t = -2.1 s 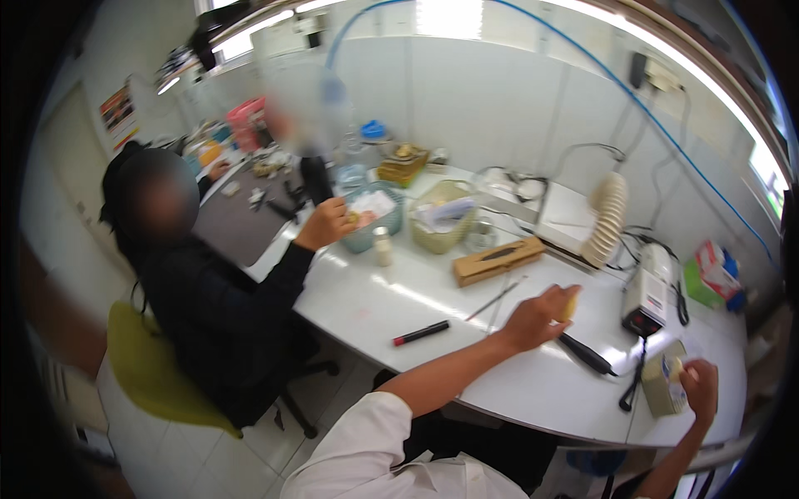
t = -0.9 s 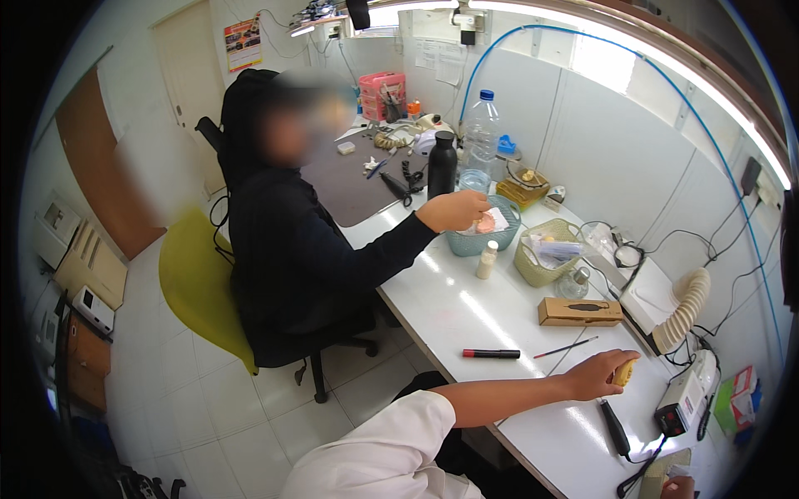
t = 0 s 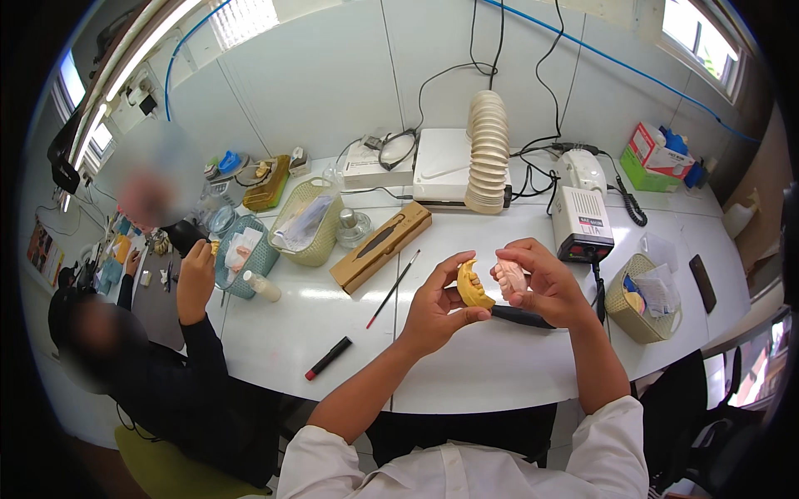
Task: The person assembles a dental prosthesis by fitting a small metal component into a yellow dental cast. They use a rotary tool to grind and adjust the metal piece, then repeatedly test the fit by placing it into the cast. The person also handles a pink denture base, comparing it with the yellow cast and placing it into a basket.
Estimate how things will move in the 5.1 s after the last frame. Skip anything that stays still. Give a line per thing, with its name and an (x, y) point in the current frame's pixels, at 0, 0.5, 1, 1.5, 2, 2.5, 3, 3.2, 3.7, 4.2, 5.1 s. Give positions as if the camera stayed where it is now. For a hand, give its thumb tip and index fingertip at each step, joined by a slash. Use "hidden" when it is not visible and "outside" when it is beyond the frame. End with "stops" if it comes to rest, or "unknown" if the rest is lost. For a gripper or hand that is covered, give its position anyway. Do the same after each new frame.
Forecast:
yellow dental cast: (471, 287) (466, 291) (465, 294) (464, 294) (464, 295) (466, 301) (468, 309) (468, 307) (465, 303) stops
pink dental cast: (509, 277) (495, 289) (495, 291) (492, 288) (491, 290) (492, 293) stops
left hand: (488, 317)/(470, 255) (485, 320)/(467, 256) (482, 319)/(467, 260) (481, 319)/(466, 260) (483, 329)/(462, 257) (483, 337)/(466, 261) (485, 348)/(473, 268) (485, 345)/(471, 266) (483, 340)/(465, 262) (483, 334)/(460, 260) (473, 329)/(470, 269)
right hand: (507, 299)/(498, 254) (497, 313)/(490, 269) (500, 318)/(491, 266) (496, 321)/(490, 268) (493, 321)/(489, 270) (495, 319)/(491, 273) (500, 334)/(497, 290) (499, 333)/(495, 288) (499, 330)/(493, 280) (493, 325)/(489, 275) (489, 336)/(488, 284)

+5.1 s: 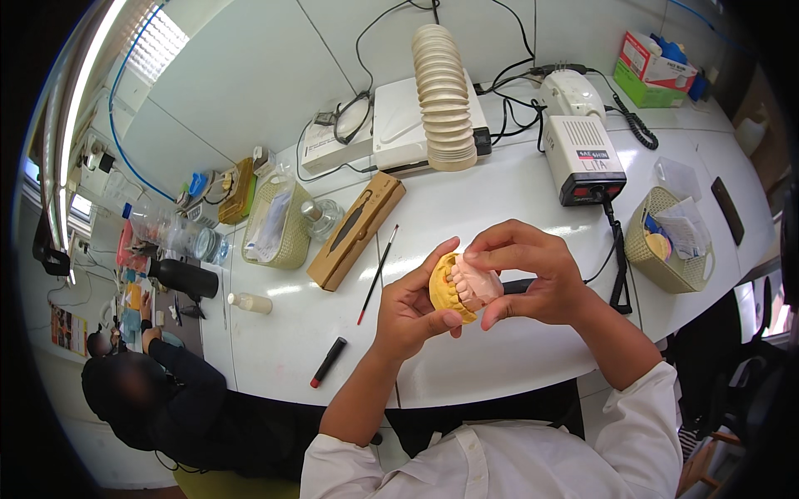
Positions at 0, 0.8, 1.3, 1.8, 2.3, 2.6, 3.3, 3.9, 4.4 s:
pink dental cast: (478, 282) (476, 272) (472, 266) (472, 274) (473, 267) (476, 265) (473, 267) (473, 271) (469, 273)
left hand: (462, 320)/(452, 242) (472, 314)/(437, 233) (480, 314)/(431, 236) (480, 324)/(433, 241) (465, 305)/(439, 239) (465, 298)/(442, 240) (477, 310)/(433, 236) (472, 314)/(433, 236) (472, 315)/(425, 236)
right hand: (482, 327)/(470, 264) (479, 300)/(467, 246) (478, 292)/(466, 245) (480, 302)/(465, 254) (474, 288)/(464, 242) (477, 287)/(467, 241) (480, 290)/(465, 249) (476, 302)/(463, 257) (471, 305)/(458, 252)

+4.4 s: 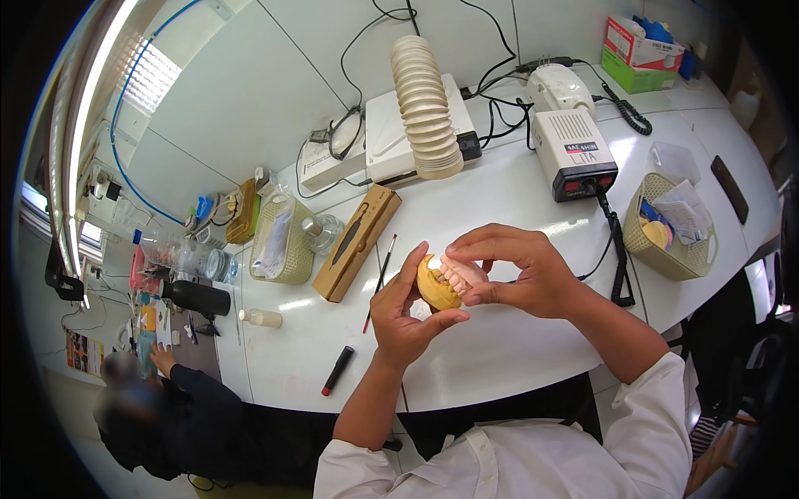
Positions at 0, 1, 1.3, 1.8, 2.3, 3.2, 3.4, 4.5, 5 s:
yellow dental cast: (434, 286) (397, 255) (392, 256) (388, 259) (393, 258) (416, 250) (411, 250) (407, 237) (451, 268)
pink dental cast: (463, 276) (710, 240) (688, 260) (680, 259) (679, 247) stops
cream upper dental cast: (657, 235) (657, 235) (657, 235) (657, 235) (661, 227) (690, 188) (700, 181) (535, 221) (485, 257)
left hand: (471, 316)/(422, 243) (415, 262)/(385, 228) (408, 262)/(377, 231) (406, 261)/(368, 235) (410, 261)/(375, 233) (434, 262)/(408, 227) (432, 258)/(403, 226) (417, 241)/(407, 208) (465, 293)/(454, 227)
right hand: (469, 307)/(452, 256) (701, 261)/(694, 236) (690, 272)/(681, 250) (690, 270)/(684, 258) (675, 250)/(670, 235) (702, 176)/(689, 189) (719, 165)/(698, 170) (517, 264)/(516, 192) (487, 298)/(463, 226)

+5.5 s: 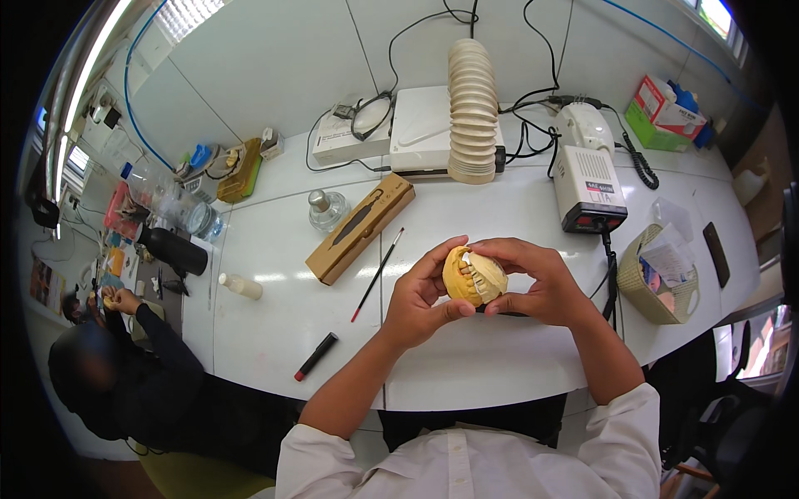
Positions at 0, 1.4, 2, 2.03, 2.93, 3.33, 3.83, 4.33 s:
cream upper dental cast: (484, 276) (480, 280) (479, 278) (480, 278) (479, 279) (485, 268) (675, 270) (671, 287)
left hand: (474, 311)/(460, 237) (470, 307)/(463, 246) (478, 323)/(452, 245) (478, 326)/(451, 246) (481, 333)/(452, 248) (474, 313)/(445, 242) (466, 294)/(452, 226) (462, 303)/(463, 227)
right hand: (487, 313)/(476, 247) (490, 307)/(472, 253) (490, 306)/(471, 256) (490, 306)/(471, 257) (490, 307)/(470, 264) (496, 294)/(481, 244) (670, 288)/(678, 251) (669, 303)/(671, 290)

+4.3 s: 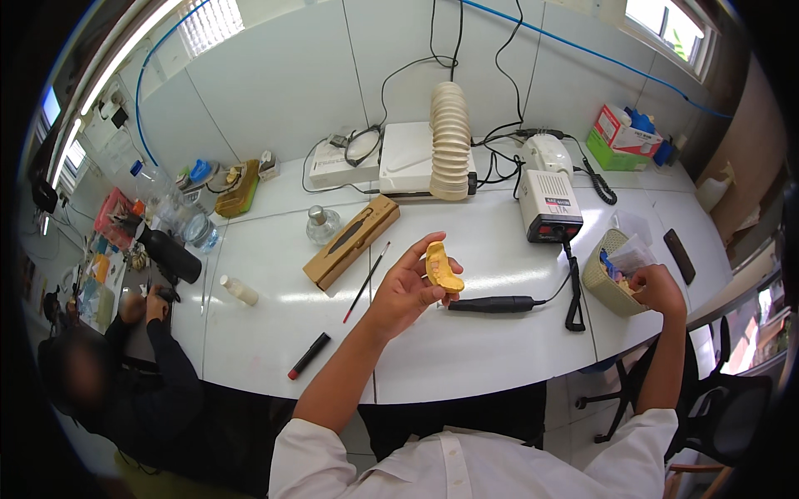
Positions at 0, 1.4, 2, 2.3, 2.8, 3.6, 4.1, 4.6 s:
yellow dental cast: (441, 268) (426, 273) (412, 256) (411, 252) (408, 251) (410, 240) hidden hidden
cream upper dental cast: (634, 286) (625, 271) (625, 271) (622, 288) hidden hidden hidden hidden
pale green plastic basket: (618, 276) (618, 276) (614, 256) (613, 260) (510, 290) (457, 306) (389, 302) (317, 320)
paper slip in plastic sleeve: (630, 256) (630, 256) (630, 256) (620, 266) (521, 293) (476, 306) (415, 300) (337, 320)
left hand: (444, 294)/(442, 235) (418, 279)/(446, 256) (403, 263)/(424, 239) (406, 258)/(419, 236) (407, 255)/(415, 235) (410, 255)/(417, 236) (423, 263)/(430, 243) (426, 256)/(433, 238)
right hand: (633, 299)/(634, 288) (550, 271)/(559, 248) (614, 295)/(628, 295) (611, 305)/(628, 308) (525, 330)/(547, 329) (489, 343)/(509, 339) (437, 336)/(453, 323) (377, 357)/(376, 340)

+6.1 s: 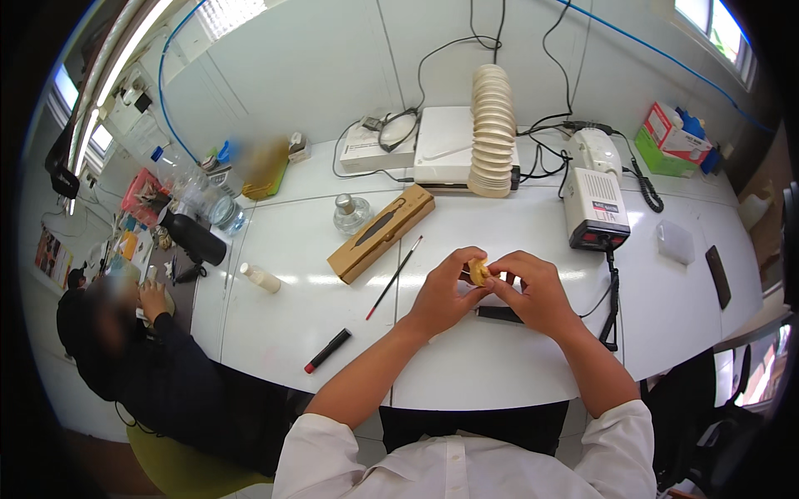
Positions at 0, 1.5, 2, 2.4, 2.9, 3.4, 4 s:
yellow dental cast: (477, 271) (478, 273) (462, 267) (458, 262) (453, 250) (453, 250) hidden
black rotary handpiece: (499, 313) (499, 313) (499, 313) (499, 313) (499, 313) (512, 316) (539, 269)
small dental crown piece: hidden (504, 272) (508, 279) (504, 282) (483, 282) hidden hidden
left hand: (494, 290)/(481, 253) (491, 291)/(468, 254) (475, 285)/(453, 251) (465, 280)/(444, 244) (475, 286)/(474, 273) (485, 277)/(482, 267) (475, 275)/(471, 259)
right hand: (493, 283)/(492, 269) (508, 276)/(505, 268) (514, 269)/(505, 275) (509, 278)/(500, 282) (494, 292)/(489, 278) (518, 318)/(521, 291) (535, 283)/(537, 274)

